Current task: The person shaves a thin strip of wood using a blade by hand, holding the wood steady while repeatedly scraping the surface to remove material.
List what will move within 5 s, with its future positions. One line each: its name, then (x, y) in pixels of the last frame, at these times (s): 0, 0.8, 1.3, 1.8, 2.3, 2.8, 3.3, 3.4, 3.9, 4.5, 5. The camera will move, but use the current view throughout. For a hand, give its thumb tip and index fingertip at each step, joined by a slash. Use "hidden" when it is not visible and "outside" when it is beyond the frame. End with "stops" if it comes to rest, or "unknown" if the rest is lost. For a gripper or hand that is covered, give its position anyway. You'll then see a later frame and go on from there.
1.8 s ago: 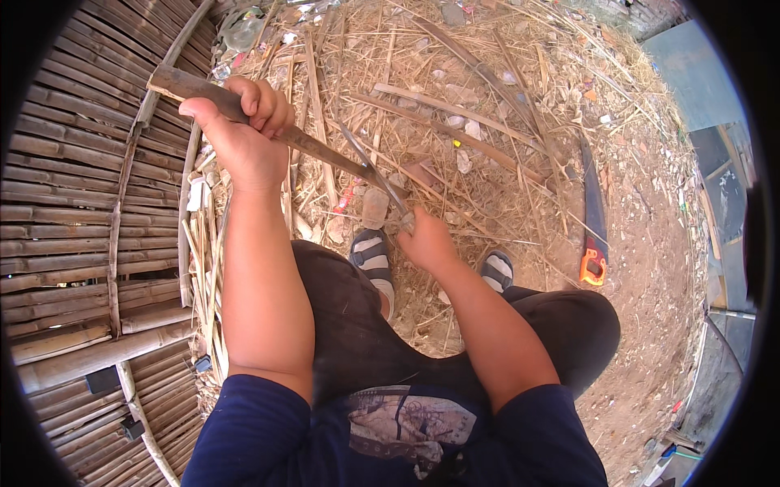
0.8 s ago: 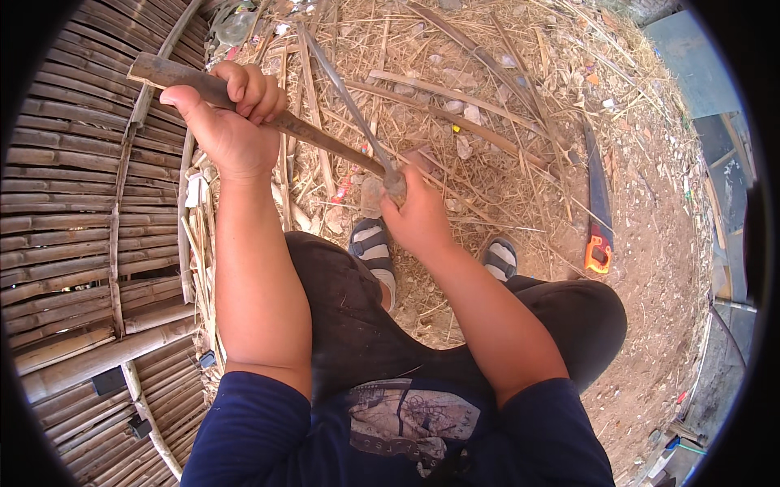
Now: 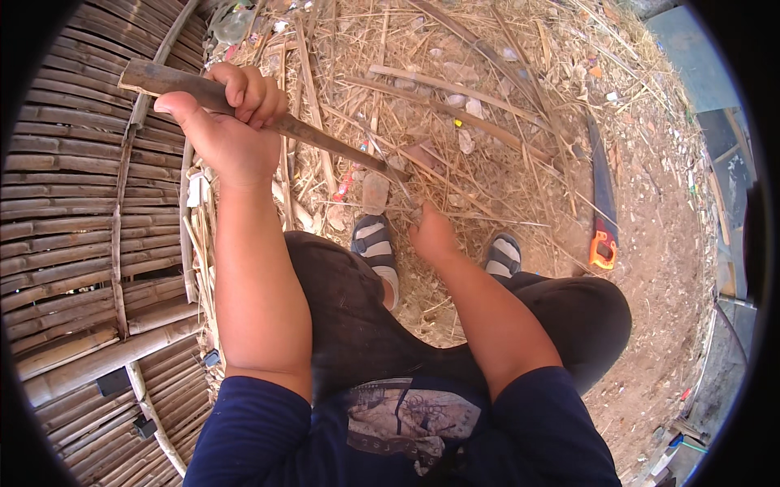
machete blade: (396, 178) (389, 168) (420, 197) (413, 145) (402, 136) (385, 157) (385, 175) (381, 155) (390, 171) (389, 175) (401, 190)
left hand: (140, 110)/(236, 99) (136, 108)/(217, 100) (134, 112)/(220, 102) (89, 165)/(177, 128) (129, 109)/(216, 101) (128, 114)/(207, 106) (129, 116)/(208, 106) (130, 111)/(211, 102) (129, 108)/(215, 100) (128, 112)/(206, 105) (129, 109)/(212, 99)
right hand: (415, 226)/(425, 214) (409, 219)/(420, 204) (431, 243)/(441, 232) (415, 203)/(426, 195) (410, 201)/(422, 186) (403, 212)/(413, 198) (404, 223)/(413, 211) (400, 211)/(410, 198) (409, 225)/(420, 210) (407, 226)/(417, 212) (415, 233)/(424, 220)

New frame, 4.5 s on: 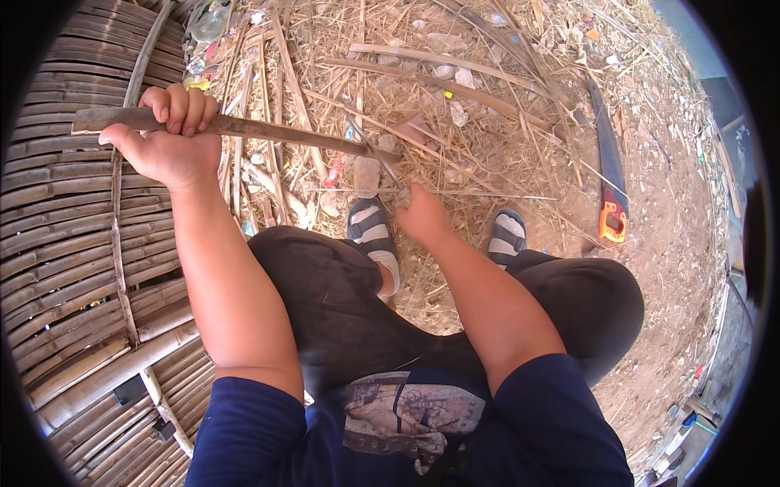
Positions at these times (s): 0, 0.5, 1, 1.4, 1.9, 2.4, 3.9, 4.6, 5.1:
bamboo strip: (239, 127) (242, 123) (242, 120) (241, 121) (239, 124) (222, 130) (238, 122) stops
machete blade: (379, 157) (394, 172) (383, 160) (382, 149) (401, 174) (407, 142) (413, 139) (403, 147) (427, 153)
left hand: (87, 144)/(164, 117) (88, 141)/(168, 112) (88, 136)/(168, 109) (90, 141)/(168, 110) (88, 142)/(164, 115) (49, 223)/(107, 164) (73, 181)/(137, 132) (72, 175)/(143, 126) (75, 172)/(141, 125)
right hand: (402, 209)/(412, 194) (412, 216)/(421, 201) (406, 210)/(415, 194) (404, 208)/(414, 191) (418, 220)/(428, 206) (417, 200)/(429, 189) (427, 191)/(436, 181) (425, 195)/(434, 182) (439, 204)/(449, 195)

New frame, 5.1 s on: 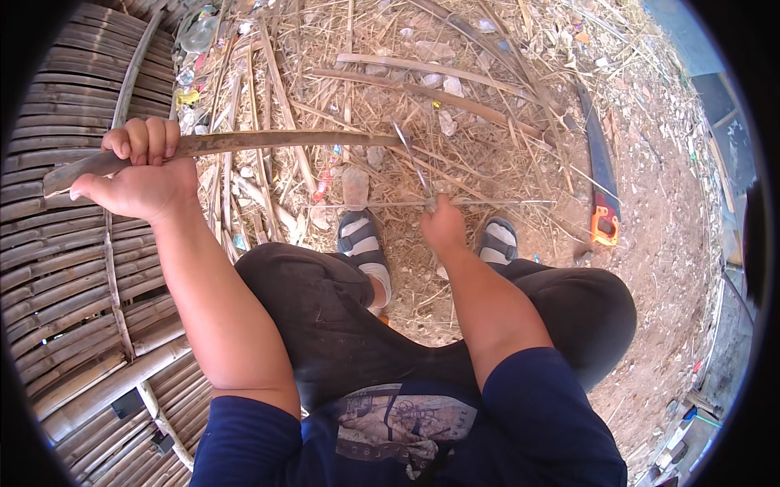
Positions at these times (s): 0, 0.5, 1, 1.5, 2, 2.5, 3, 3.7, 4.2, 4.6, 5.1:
bamboo strip: (224, 142) (229, 145) (234, 147) (229, 145) (222, 131) (214, 132) (220, 142) (231, 133) (233, 132) (217, 147) (206, 148)
machete blade: (414, 164) (421, 168) (430, 173) (412, 164) (326, 119) (381, 135) (321, 142) (310, 125) (321, 120) (288, 114) (334, 134)
right hand: (427, 214)/(438, 205) (432, 218)/(443, 207) (442, 218)/(449, 210) (429, 215)/(438, 205) (360, 185)/(370, 164) (393, 193)/(403, 177) (365, 203)/(372, 185) (350, 189)/(363, 170) (355, 186)/(368, 169) (329, 193)/(340, 169) (368, 200)/(377, 183)

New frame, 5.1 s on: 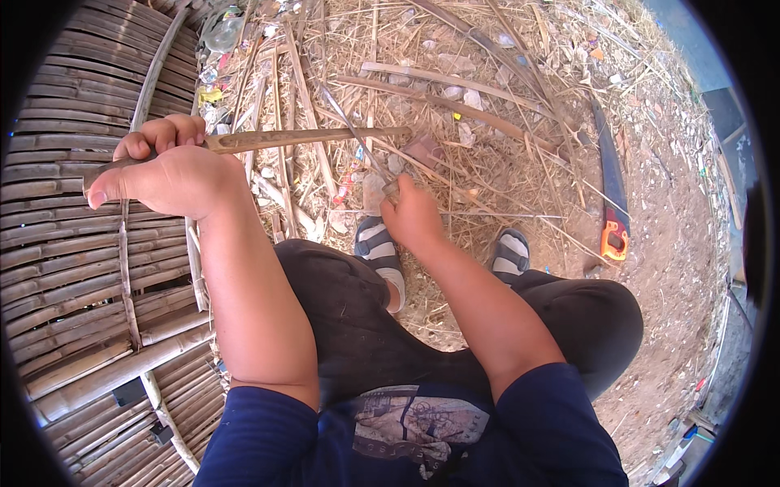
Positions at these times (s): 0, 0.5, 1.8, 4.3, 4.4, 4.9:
machete blade: (360, 140) (359, 153) (360, 155) (359, 154) (352, 150) (366, 154)
left hand: (85, 217)/(146, 151) (94, 197)/(155, 157) stops
right hand: (389, 206)/(399, 190) (386, 215)/(395, 199) (390, 214)/(399, 200) (387, 213)/(396, 203) (377, 212)/(387, 201) (390, 212)/(399, 198)

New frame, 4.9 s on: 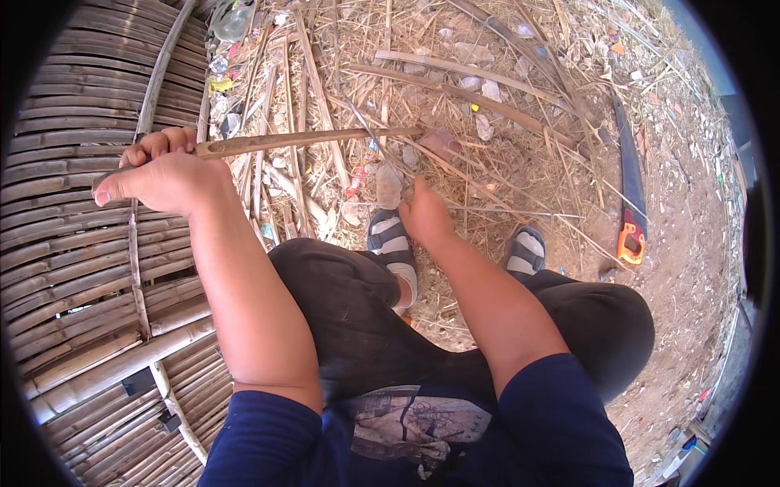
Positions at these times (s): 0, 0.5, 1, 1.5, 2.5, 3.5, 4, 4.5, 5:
machete blade: (379, 145) (334, 150) (315, 134) (323, 123) (368, 140) (371, 132) (349, 140) (264, 137) (319, 127)
left hand: (93, 205)/(145, 159) (90, 204)/(146, 152) (87, 205)/(145, 150) (84, 200)/(143, 140) (90, 206)/(146, 146) (81, 228)/(158, 140) (55, 226)/(139, 167) (71, 171)/(148, 150) (86, 145)/(151, 149)
right hand: (403, 205)/(413, 190) (379, 208)/(387, 192) (360, 203)/(371, 186) (364, 196)/(372, 179) (388, 203)/(397, 188) (390, 189)/(399, 173) (376, 202)/(385, 185) (349, 197)/(357, 175) (366, 194)/(374, 177)

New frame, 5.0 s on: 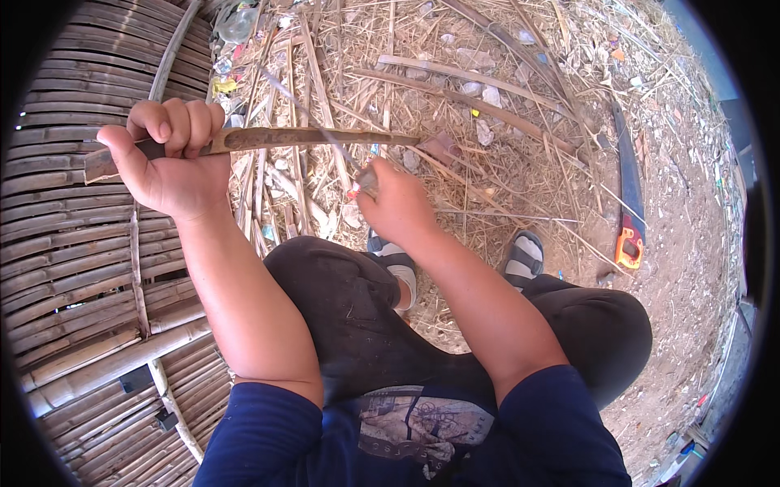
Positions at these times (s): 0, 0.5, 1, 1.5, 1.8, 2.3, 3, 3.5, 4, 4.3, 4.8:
bamboo strip: (251, 139) (250, 138) (248, 138) (255, 136) (251, 138) (246, 140) (246, 139) (248, 140) (244, 144) (226, 149) (105, 211)
machete blade: (323, 129) (353, 134) (386, 146) (379, 147) (351, 138) (384, 151) (370, 144) (379, 153) (393, 155) (366, 96) (267, 88)
left hand: (96, 138)/(160, 145) (100, 135)/(156, 142) (102, 135)/(156, 144) (102, 131)/(161, 138) (102, 133)/(155, 136) (105, 134)/(154, 138) (105, 134)/(153, 138) (108, 134)/(152, 129) (107, 134)/(150, 131) (90, 156)/(140, 162) (63, 263)/(96, 169)
right hand: (368, 196)/(376, 179) (386, 198)/(396, 184) (411, 204)/(419, 190) (394, 202)/(403, 189) (380, 205)/(388, 193) (409, 211)/(416, 200) (399, 205)/(407, 192) (392, 214)/(404, 202) (406, 211)/(415, 201) (381, 177)/(394, 158) (325, 169)/(336, 151)

